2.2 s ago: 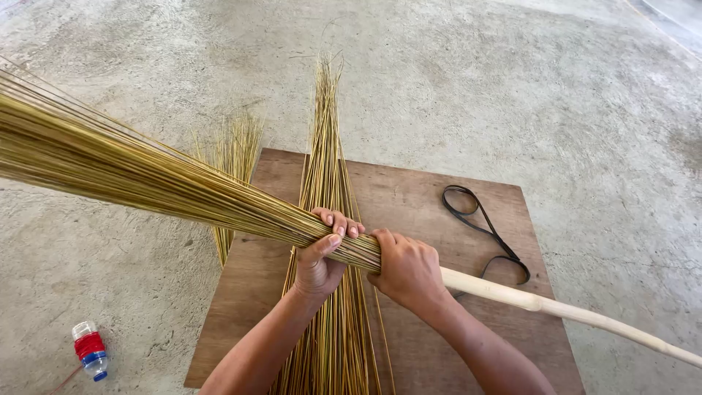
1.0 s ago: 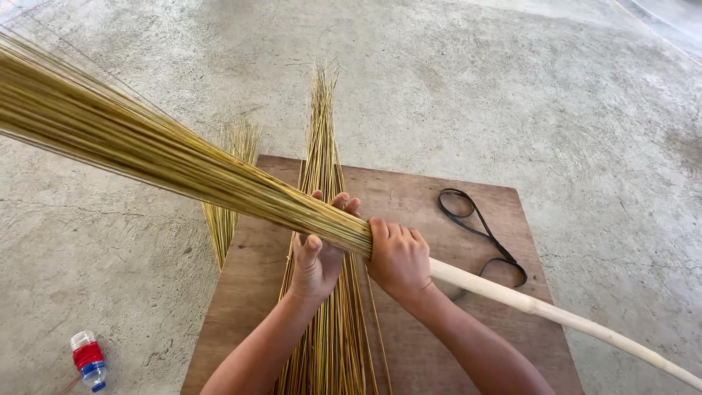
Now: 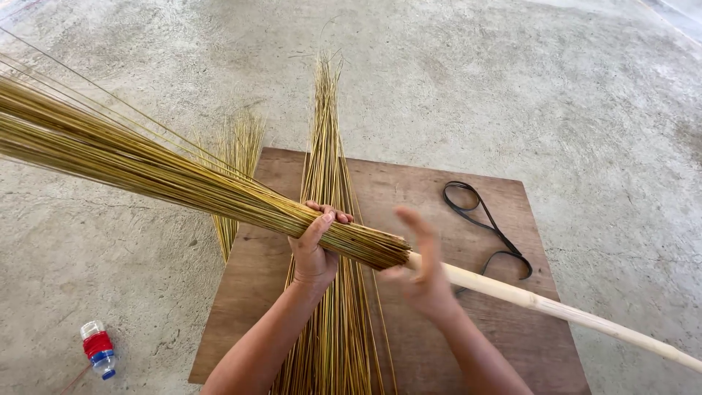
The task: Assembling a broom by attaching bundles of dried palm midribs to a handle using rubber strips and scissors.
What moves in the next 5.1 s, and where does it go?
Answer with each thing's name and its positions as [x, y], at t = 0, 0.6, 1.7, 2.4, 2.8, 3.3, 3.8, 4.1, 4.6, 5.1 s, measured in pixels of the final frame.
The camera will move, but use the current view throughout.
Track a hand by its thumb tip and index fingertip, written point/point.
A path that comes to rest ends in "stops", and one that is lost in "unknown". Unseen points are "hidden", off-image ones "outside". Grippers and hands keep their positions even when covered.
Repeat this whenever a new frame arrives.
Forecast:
long pale wooden broom handle: [548, 307] [548, 309] [544, 309] [544, 308] [545, 317] [544, 313] [553, 318] [571, 327] [546, 321] [541, 324]
left hand: [329, 216]/[315, 207] [329, 217]/[316, 207] [323, 212]/[312, 208] [319, 216]/[309, 203] [319, 219]/[309, 206] [319, 217]/[308, 204] [312, 205]/[302, 199] [311, 208]/[300, 201] [313, 214]/[303, 204] [319, 215]/[309, 205]
right hand: [372, 260]/[402, 211] [467, 216]/[437, 194] [442, 264]/[444, 222] [481, 210]/[453, 205] [455, 190]/[422, 193] [434, 181]/[393, 183] [434, 245]/[429, 233] [443, 247]/[436, 238] [393, 301]/[396, 250] [377, 304]/[396, 266]

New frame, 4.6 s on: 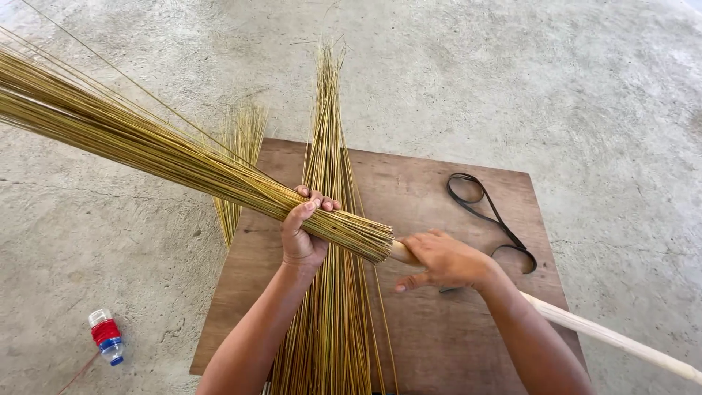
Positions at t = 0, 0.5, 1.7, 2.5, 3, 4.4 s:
thick bundle of dried palm midribs: [184, 165] [182, 161] [184, 164] [192, 164] [179, 160] [210, 220]
long pale wooden broom handle: [548, 312] [544, 314] [550, 315] [558, 315] [561, 319] [575, 272]
left hand: [314, 202]/[304, 193] [319, 203]/[310, 194] [327, 204]/[315, 196] [354, 221]/[347, 197] [359, 226]/[346, 209] [351, 247]/[353, 233]
right hand: [394, 291]/[398, 239] [378, 293]/[398, 256] [358, 242]/[362, 225] [367, 240]/[367, 215] [362, 252]/[370, 220] [387, 245]/[385, 235]

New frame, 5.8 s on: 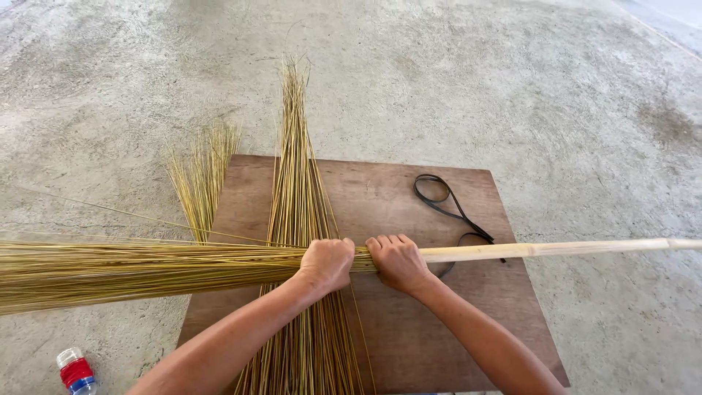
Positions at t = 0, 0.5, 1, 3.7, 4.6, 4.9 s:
thick bundle of dried palm midribs: [186, 269] [188, 270] [194, 284] [211, 284] [191, 293] [193, 294]
long pale wooden broom handle: [548, 249] [550, 253] [556, 252] [567, 245] [553, 257] [555, 249]
long black rubber strip: [453, 208] [453, 208] [451, 205] hidden [377, 251] [381, 275]
left hand: [334, 262]/[334, 262] [339, 271]/[338, 263] [341, 275]/[339, 269] [342, 277]/[340, 272] [347, 280]/[344, 268] [349, 282]/[344, 266]
right hand: [382, 259]/[375, 249] [383, 278]/[373, 251] [473, 227]/[457, 221] [551, 374]/[535, 355] [374, 254]/[381, 243] [372, 272]/[375, 257]

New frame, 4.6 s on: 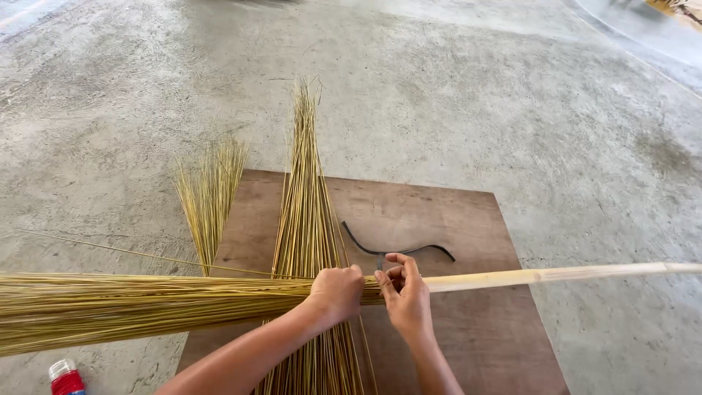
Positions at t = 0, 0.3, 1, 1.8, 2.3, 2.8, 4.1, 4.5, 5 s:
long black rubber strip: [381, 266] [385, 289] [375, 291] [368, 293] [374, 291] [374, 289] [375, 302] [380, 311] [381, 331]
left hand: [348, 293]/[345, 281] [351, 295]/[346, 279] [349, 296]/[348, 272] [353, 292]/[348, 274] [349, 293]/[353, 257] [348, 297]/[349, 261] [347, 289]/[352, 272] stops
right hand: [376, 267]/[383, 257] [374, 286]/[377, 271] [371, 295]/[375, 282] [367, 295]/[370, 279] [376, 305]/[383, 289] [372, 308]/[379, 275] [378, 323]/[384, 310] [385, 328]/[387, 324] [405, 324]/[406, 305]

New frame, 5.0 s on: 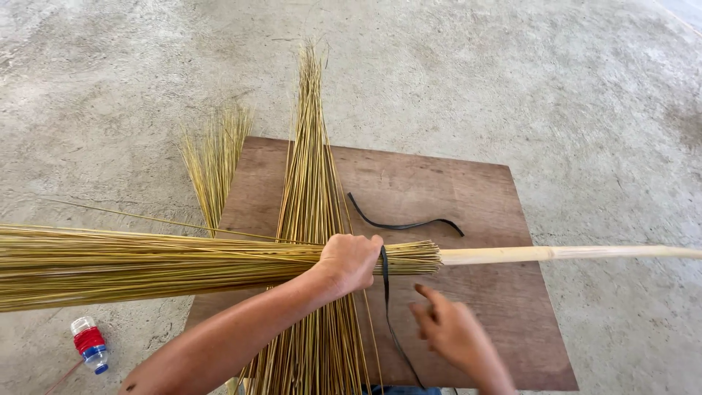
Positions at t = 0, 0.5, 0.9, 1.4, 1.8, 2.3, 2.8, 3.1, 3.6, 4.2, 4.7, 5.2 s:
thick bundle of dried palm midribs: [203, 267] [194, 266] [204, 269] [217, 269] [219, 273] [214, 274] [210, 279] [209, 271] [207, 268] [209, 269] [209, 267] [214, 263]
long pale wooden broom handle: [568, 252] [565, 255] [505, 270] [525, 284] [537, 279] [546, 282] [548, 277] [564, 278] [561, 253] [563, 243] [565, 245] [570, 243]
long black rubber strip: [387, 307] [388, 293] [393, 299] [392, 280] [366, 239] [386, 230] [384, 155] [397, 153] [393, 317] [394, 295] [393, 274] [392, 285]
left hand: [363, 268]/[362, 252] [364, 272]/[364, 259] [366, 281]/[364, 258] [365, 280]/[366, 264] [365, 276]/[364, 267] [357, 283]/[360, 267] [357, 285]/[359, 266] [357, 279]/[358, 263] [361, 270]/[364, 254] [364, 265]/[379, 242] [368, 267]/[370, 251] [369, 267]/[367, 261]
right hand: [412, 301]/[413, 283] [400, 258]/[392, 263] [385, 286]/[376, 290] [386, 270]/[389, 273] [359, 225]/[368, 216] [391, 209]/[398, 209] [402, 88]/[411, 108] [430, 95]/[430, 111] [415, 394]/[418, 388] [413, 304]/[408, 323] [384, 279]/[378, 294] [383, 268]/[374, 271]

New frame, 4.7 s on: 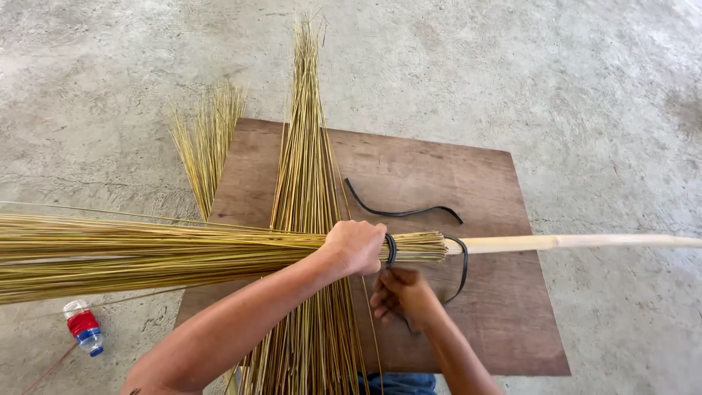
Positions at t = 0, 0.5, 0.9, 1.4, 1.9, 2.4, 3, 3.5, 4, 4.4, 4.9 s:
thick bundle of dried palm midribs: [204, 257] [209, 253] [198, 257] [208, 267] [209, 290] [203, 241] [212, 246] [205, 240] [202, 244] stops
long pale wooden broom handle: [570, 240] [575, 239] [565, 231] [593, 234] [582, 179] [572, 253] [573, 255] [564, 263] stops
long black rubber strip: [393, 266] [391, 277] [381, 251] [384, 213] [379, 211] [375, 247] [377, 254] [388, 231] [440, 187] [412, 301] [407, 285]
short black rubber strip: [401, 214] [401, 214] [401, 214] [401, 214] [401, 214] [387, 224] [380, 215] stops
left hand: [367, 258]/[369, 243] [368, 259]/[366, 253] [352, 254]/[350, 248] [354, 265]/[367, 230] [358, 271]/[371, 228] [349, 256]/[375, 233] [350, 262]/[377, 236] [357, 261]/[374, 236] [356, 260]/[373, 238] [358, 262]/[376, 237] [360, 267]/[377, 239]
right hand: [383, 271]/[377, 285] [382, 259]/[373, 262] [375, 247]/[369, 240] [375, 190]/[376, 188] [373, 184]/[374, 180] [338, 268]/[344, 254] [463, 271]/[490, 229] [391, 218]/[380, 220] [492, 124]/[522, 156] [422, 253]/[439, 241] [395, 247]/[404, 260]

